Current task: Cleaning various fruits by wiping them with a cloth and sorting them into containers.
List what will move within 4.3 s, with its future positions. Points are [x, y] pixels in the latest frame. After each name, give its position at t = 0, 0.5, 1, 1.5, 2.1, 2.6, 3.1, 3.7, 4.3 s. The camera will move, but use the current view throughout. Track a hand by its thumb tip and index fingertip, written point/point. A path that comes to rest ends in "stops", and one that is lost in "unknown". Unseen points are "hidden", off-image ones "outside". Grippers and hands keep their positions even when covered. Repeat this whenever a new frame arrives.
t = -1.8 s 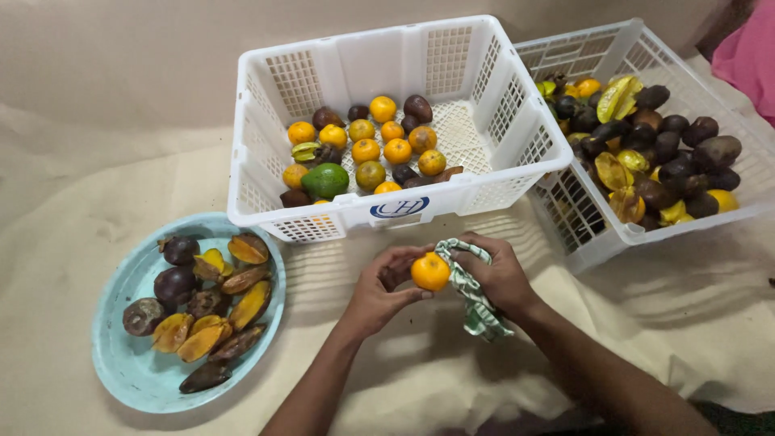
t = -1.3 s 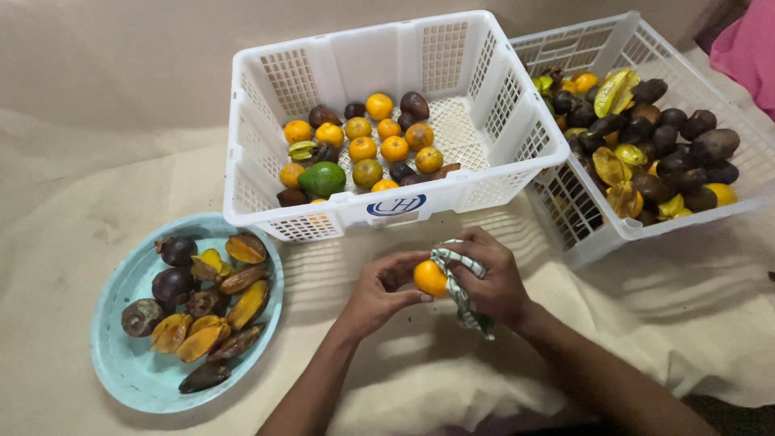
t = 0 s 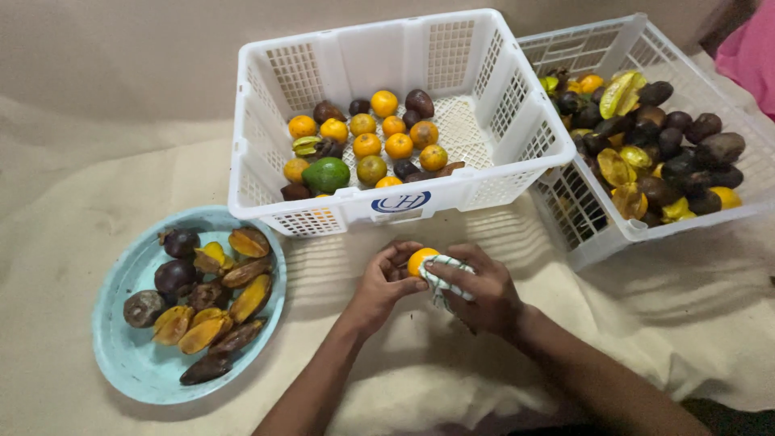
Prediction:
green and white checked cloth: [446, 277] [464, 277] [468, 277] [467, 279] [462, 276] [468, 284] [460, 280] [466, 275] [460, 276]
left hand: [427, 283]/[422, 245] [437, 293]/[430, 243] [434, 292]/[432, 252] [420, 272]/[420, 239] [431, 284]/[419, 250] [436, 293]/[431, 251] [440, 292]/[433, 252] [437, 285]/[428, 247] [433, 282]/[420, 245]
right hand: [438, 283]/[429, 268] [458, 250]/[448, 237] [458, 246]/[449, 237] [459, 243]/[448, 238] [455, 248]/[446, 235] [456, 253]/[446, 242] [450, 259]/[442, 250] [455, 250]/[448, 240] [451, 272]/[444, 259]

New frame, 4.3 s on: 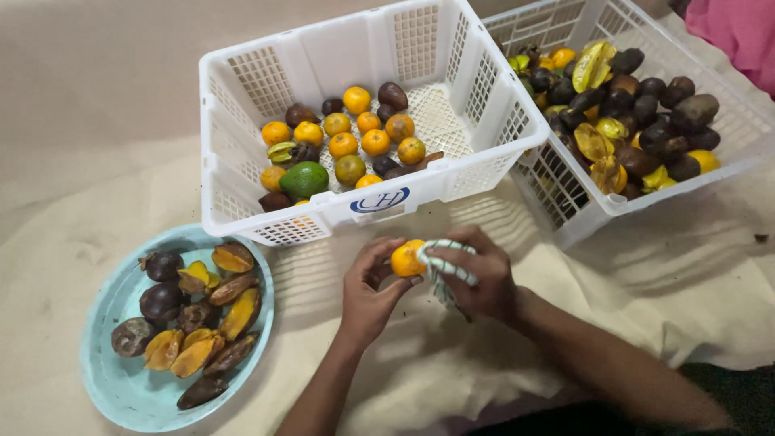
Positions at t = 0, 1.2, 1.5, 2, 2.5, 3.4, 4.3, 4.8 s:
green and white checked cloth: [443, 269] [438, 270] [447, 272] [444, 272] [432, 274] [446, 267] [451, 291] [450, 279]
right hand: [434, 266]/[426, 254] [430, 257]/[420, 246] [437, 248]/[431, 237] [435, 251]/[427, 239] [423, 271]/[415, 262] [437, 240]/[427, 231] [428, 247]/[419, 246] [438, 246]/[424, 235]

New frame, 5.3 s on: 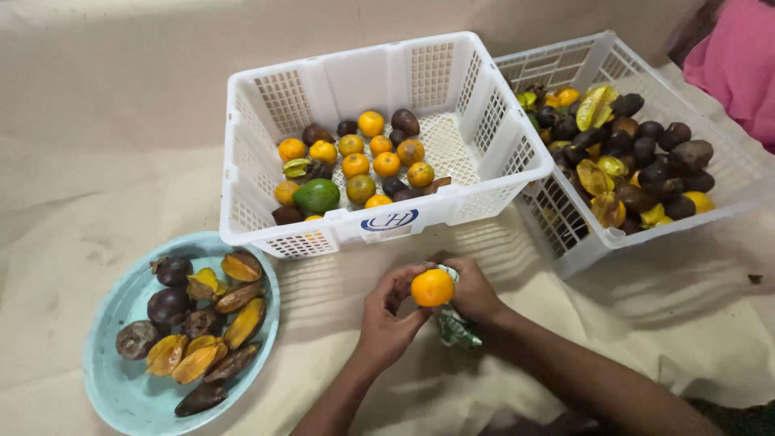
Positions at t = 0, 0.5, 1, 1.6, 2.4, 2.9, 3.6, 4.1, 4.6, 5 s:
small orange citrus fruit: [432, 287] [407, 275] [445, 126] [424, 114] stops
small orange citrus fruit: [568, 97] [568, 97] [568, 97] [568, 97] [568, 97] [568, 97] [568, 97] [562, 96] [524, 107] [417, 268]
left hand: [437, 304]/[423, 272] [415, 285]/[402, 265] [448, 316]/[445, 281] [447, 314]/[440, 293] [437, 306]/[437, 286] [439, 301]/[426, 286] [441, 305]/[427, 292] [439, 306]/[424, 294] [443, 309]/[424, 280] [416, 293]/[405, 259]
right hand: [424, 289]/[427, 280] [434, 303]/[405, 274] [432, 146]/[430, 103] [430, 116]/[417, 100] [431, 306]/[408, 255] [497, 222]/[494, 187] [568, 102]/[575, 100] [568, 114]/[578, 98] [525, 155]/[520, 106] [419, 291]/[412, 250]

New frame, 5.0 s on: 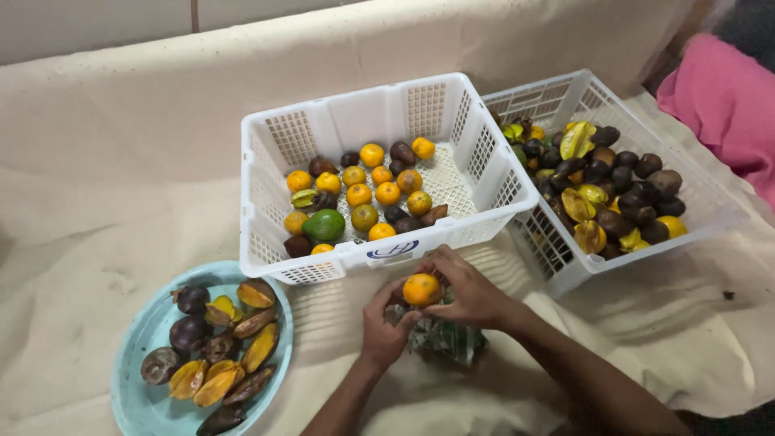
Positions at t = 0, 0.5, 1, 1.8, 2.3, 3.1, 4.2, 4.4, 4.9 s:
small orange citrus fruit: [421, 289] [416, 285] [398, 278] [424, 292] [420, 287] [413, 293] [423, 286] [418, 289] [420, 291]
left hand: [421, 311]/[410, 280] [417, 299]/[404, 268] [400, 290]/[385, 264] [419, 308]/[418, 296] [424, 309]/[411, 279] [411, 310]/[403, 290] [428, 314]/[411, 277] stops
right hand: [424, 309]/[416, 272] [423, 304]/[415, 270] [411, 342]/[410, 302] [433, 297]/[418, 279] [433, 297]/[428, 273] [425, 308]/[421, 280] [430, 309]/[426, 268] [424, 313]/[419, 280] [430, 310]/[419, 274]

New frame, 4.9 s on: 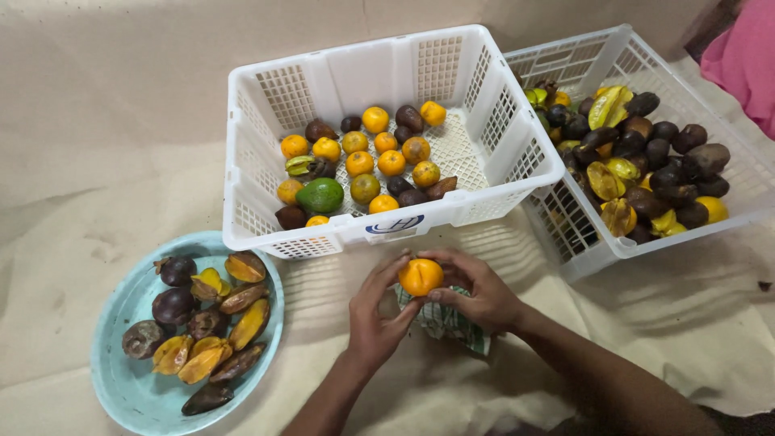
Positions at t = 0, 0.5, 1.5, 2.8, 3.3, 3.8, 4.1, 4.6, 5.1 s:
green and white checked cloth: [446, 319] [446, 319] [438, 284] [444, 292] [442, 288] [440, 297] [445, 283] [450, 287] [452, 288]
small orange citrus fruit: [420, 276] [411, 270] [412, 277] [423, 279] [417, 275] [420, 277] [418, 277] [419, 282] [413, 290]
left hand: [423, 296]/[409, 259] [418, 285]/[399, 251] [424, 300]/[407, 253] [424, 302]/[419, 263] [421, 295]/[411, 255] [419, 298]/[412, 264] [421, 299]/[414, 265] [421, 300]/[415, 268] [422, 309]/[402, 273]
right hand: [431, 295]/[420, 255] [426, 288]/[422, 244] [423, 316]/[426, 268] [436, 309]/[434, 288] [434, 298]/[427, 286] [436, 310]/[426, 293] [440, 290]/[430, 273] stops

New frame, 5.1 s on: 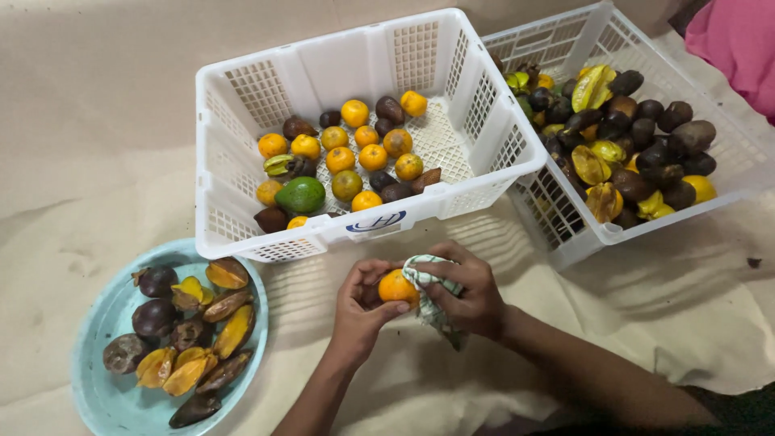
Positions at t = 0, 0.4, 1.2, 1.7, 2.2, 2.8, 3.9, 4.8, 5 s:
left hand: [408, 306]/[386, 271] [406, 304]/[388, 274] [423, 310]/[403, 273] [422, 311]/[405, 279] [416, 312]/[399, 285] [406, 310]/[391, 276] [400, 313]/[396, 269] [402, 306]/[398, 262] [401, 303]/[401, 260]
right hand: [426, 282]/[413, 265] [426, 300]/[415, 283] [431, 270]/[419, 256] [427, 274]/[415, 263] [427, 284]/[415, 269] [432, 263]/[420, 249] [430, 310]/[419, 294] [430, 297]/[417, 282] [442, 279]/[429, 260]

